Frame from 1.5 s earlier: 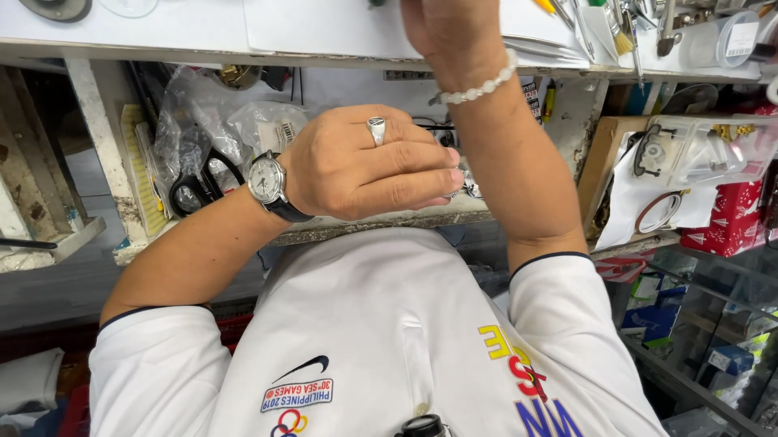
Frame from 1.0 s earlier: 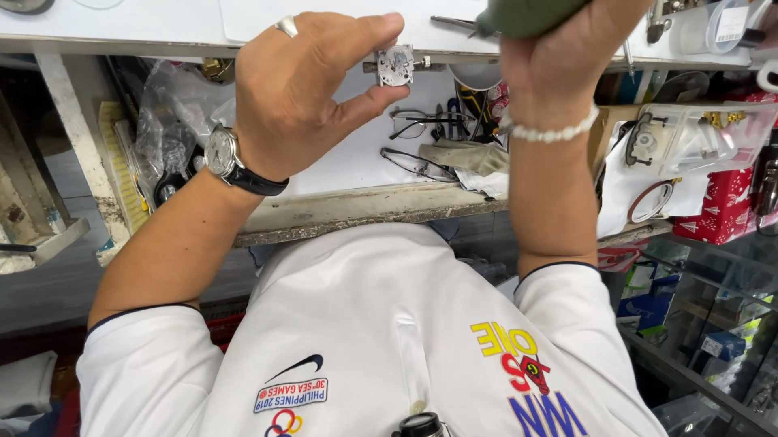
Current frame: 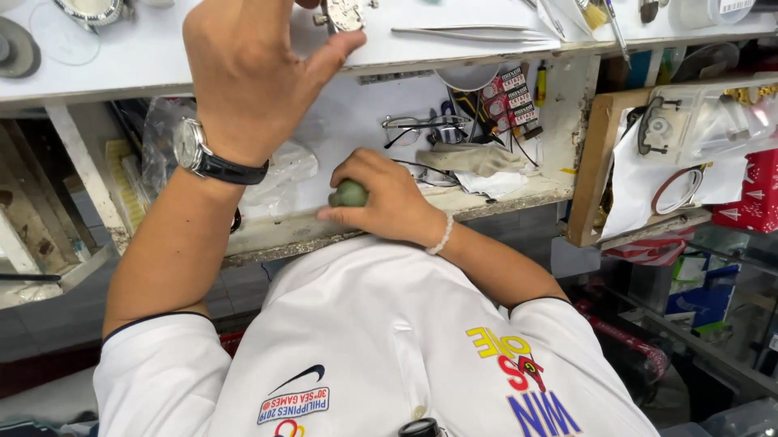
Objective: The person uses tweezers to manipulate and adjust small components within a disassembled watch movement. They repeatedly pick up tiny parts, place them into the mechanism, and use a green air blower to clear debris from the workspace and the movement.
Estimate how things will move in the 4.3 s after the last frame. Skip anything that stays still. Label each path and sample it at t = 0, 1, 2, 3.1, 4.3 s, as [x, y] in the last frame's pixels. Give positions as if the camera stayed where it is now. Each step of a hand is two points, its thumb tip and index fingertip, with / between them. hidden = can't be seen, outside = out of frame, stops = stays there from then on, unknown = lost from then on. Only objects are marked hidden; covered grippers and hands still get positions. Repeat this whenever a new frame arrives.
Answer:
watch movement in metal holder: [344, 13] [331, 2] [334, 5] [331, 3] [325, 2]
steel tweezers: [477, 33] [433, 82] [407, 91] [414, 79] outside
left hand: [370, 34]/outside [353, 16]/outside [343, 24]/[287, 8] [349, 30]/[285, 3] [352, 23]/outside
right hand: [321, 212]/[336, 184] [424, 84]/[427, 69] [406, 93]/[397, 85] [402, 84]/[409, 62] outside

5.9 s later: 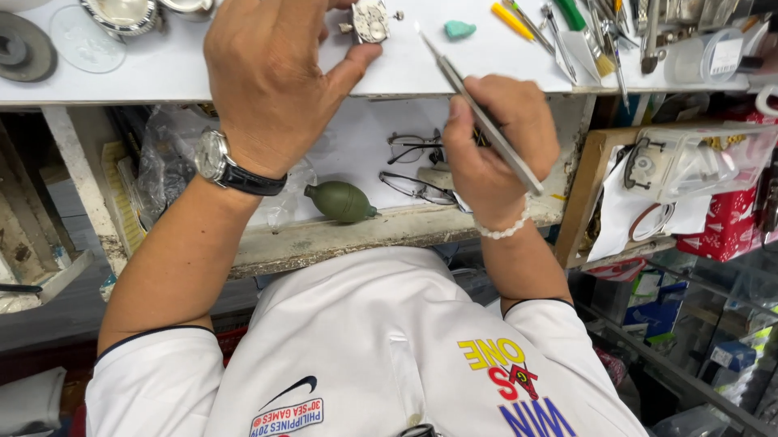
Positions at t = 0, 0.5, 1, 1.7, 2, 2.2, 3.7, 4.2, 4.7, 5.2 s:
steel tweezers: [483, 115] [435, 196] [367, 135] [365, 134] [365, 131] [365, 131] [488, 115] [484, 111] [437, 118] [435, 118]
teal cleaning putty lump: [458, 29] [458, 29] [440, 36] [415, 46] [426, 47] [425, 40] [455, 23] stops
left hand: [387, 35]/[329, 15] [395, 140]/[411, 130] [393, 85]/[395, 85] [386, 77]/[391, 89] [385, 78]/[390, 87] [386, 80]/[391, 89] [360, 40]/[311, 18] [350, 33]/[309, 46] [349, 35]/[309, 48] [348, 32]/[306, 52]
right hand: [462, 95]/[471, 83] [407, 182]/[430, 152] unknown

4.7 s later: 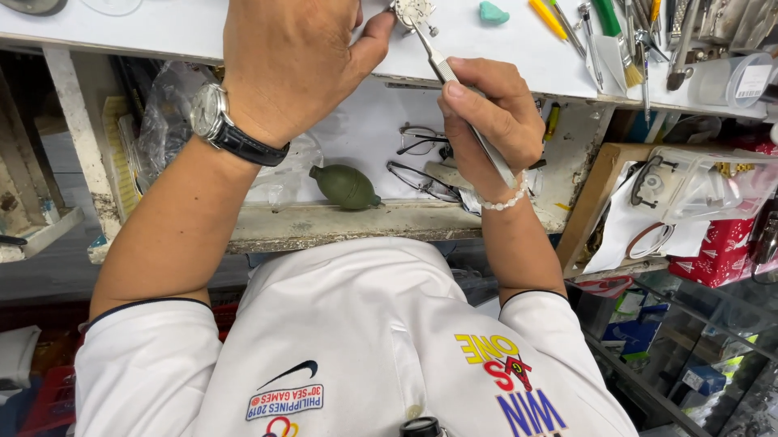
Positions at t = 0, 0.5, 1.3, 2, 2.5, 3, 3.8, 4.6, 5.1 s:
watch movement in metal holder: [413, 11] [412, 11] [413, 11] [411, 9] [407, 10] outside [391, 6] stops
steel tweezers: [464, 109] [462, 110] [456, 105] [493, 109] [522, 77] [489, 62] [470, 51] outside outside
left hand: [380, 13]/[339, 21] [380, 10]/[336, 25] [379, 10]/[343, 22] [380, 21]/[344, 17] [439, 53]/outside [438, 40]/outside [388, 41]/outside [396, 40]/outside [386, 36]/outside
right hand: [448, 96]/[447, 94] [446, 95]/[442, 92] [441, 95]/[441, 89] [466, 90]/[486, 74] [501, 59]/[528, 29] [474, 42]/[486, 20] [452, 36]/[462, 18] outside outside

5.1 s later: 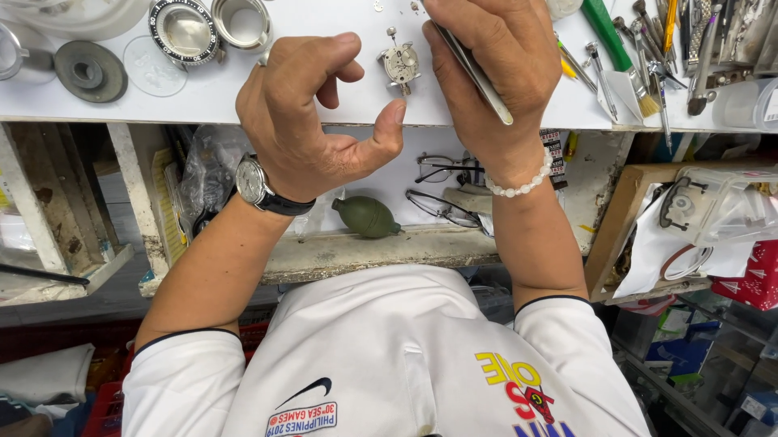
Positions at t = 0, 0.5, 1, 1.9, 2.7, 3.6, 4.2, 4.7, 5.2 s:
steel tweezers: [467, 61] [464, 57] [476, 69] [555, 164] [406, 239] [492, 223] [512, 153] [506, 148] [500, 145]
left hand: [396, 96]/[342, 49] [394, 94]/[345, 48] [395, 94]/[351, 47] [402, 93]/[386, 67] [427, 210]/[441, 184] [487, 184]/[489, 184] [474, 149]/[492, 138] [470, 132]/[488, 124] [472, 133]/[488, 120]
right hand: [437, 21]/[435, 4] [439, 21]/[431, 3] [449, 26]/[449, 12] [537, 150]/[550, 140] [420, 218]/[432, 201] [478, 240]/[492, 232] [503, 150]/[509, 144] [501, 153]/[503, 152] [500, 152]/[495, 152]

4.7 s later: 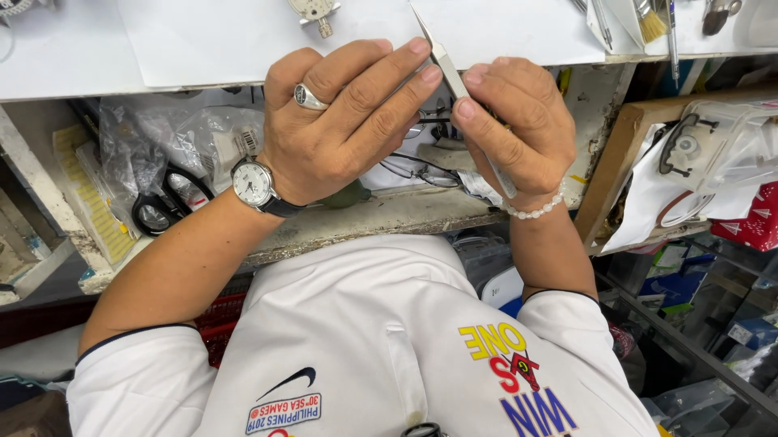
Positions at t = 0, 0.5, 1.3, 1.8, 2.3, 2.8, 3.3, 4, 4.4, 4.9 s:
steel tweezers: [463, 100] [457, 96] [469, 100] [475, 102] [464, 99] [464, 104] [461, 100] [455, 120] [407, 172] [297, 116]
left hand: [416, 82]/[436, 70] [419, 83]/[437, 63] [422, 85]/[442, 61] [421, 86]/[448, 62] [419, 92]/[442, 61] [419, 94]/[444, 62] [421, 90]/[443, 62] [435, 96]/[455, 94] [401, 117]/[411, 122] [358, 83]/[337, 77]
right hand: [460, 105]/[458, 105] [460, 104]/[452, 106] [461, 113]/[471, 103] [469, 116]/[483, 98] [460, 109]/[463, 105] [455, 110]/[462, 104] [459, 107]/[454, 106] [452, 121]/[451, 128] [382, 189]/[383, 169] [336, 222]/[306, 177]

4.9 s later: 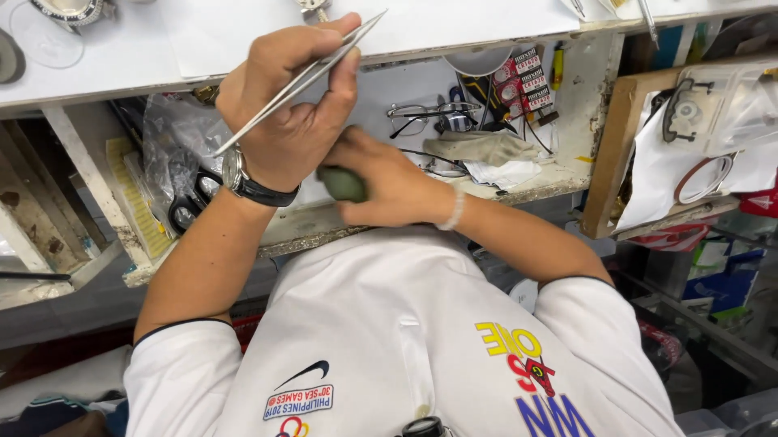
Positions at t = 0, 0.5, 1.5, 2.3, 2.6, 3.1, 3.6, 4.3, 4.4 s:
watch movement in metal holder: [312, 5] [312, 5] [312, 5] [312, 5] outside outside outside stops
steel tweezers: [301, 81] [344, 97] [337, 111] [395, 125] [415, 78] [395, 74] [392, 72] [391, 67] [394, 65]
left hand: [351, 51]/[333, 44] [359, 72]/[359, 72] [358, 60]/[357, 61] [377, 99]/[392, 83] [368, 45]/outside [339, 21]/outside [341, 10]/outside [338, 6]/outside [347, 2]/outside
right hand: [346, 205]/[317, 165] outside unknown

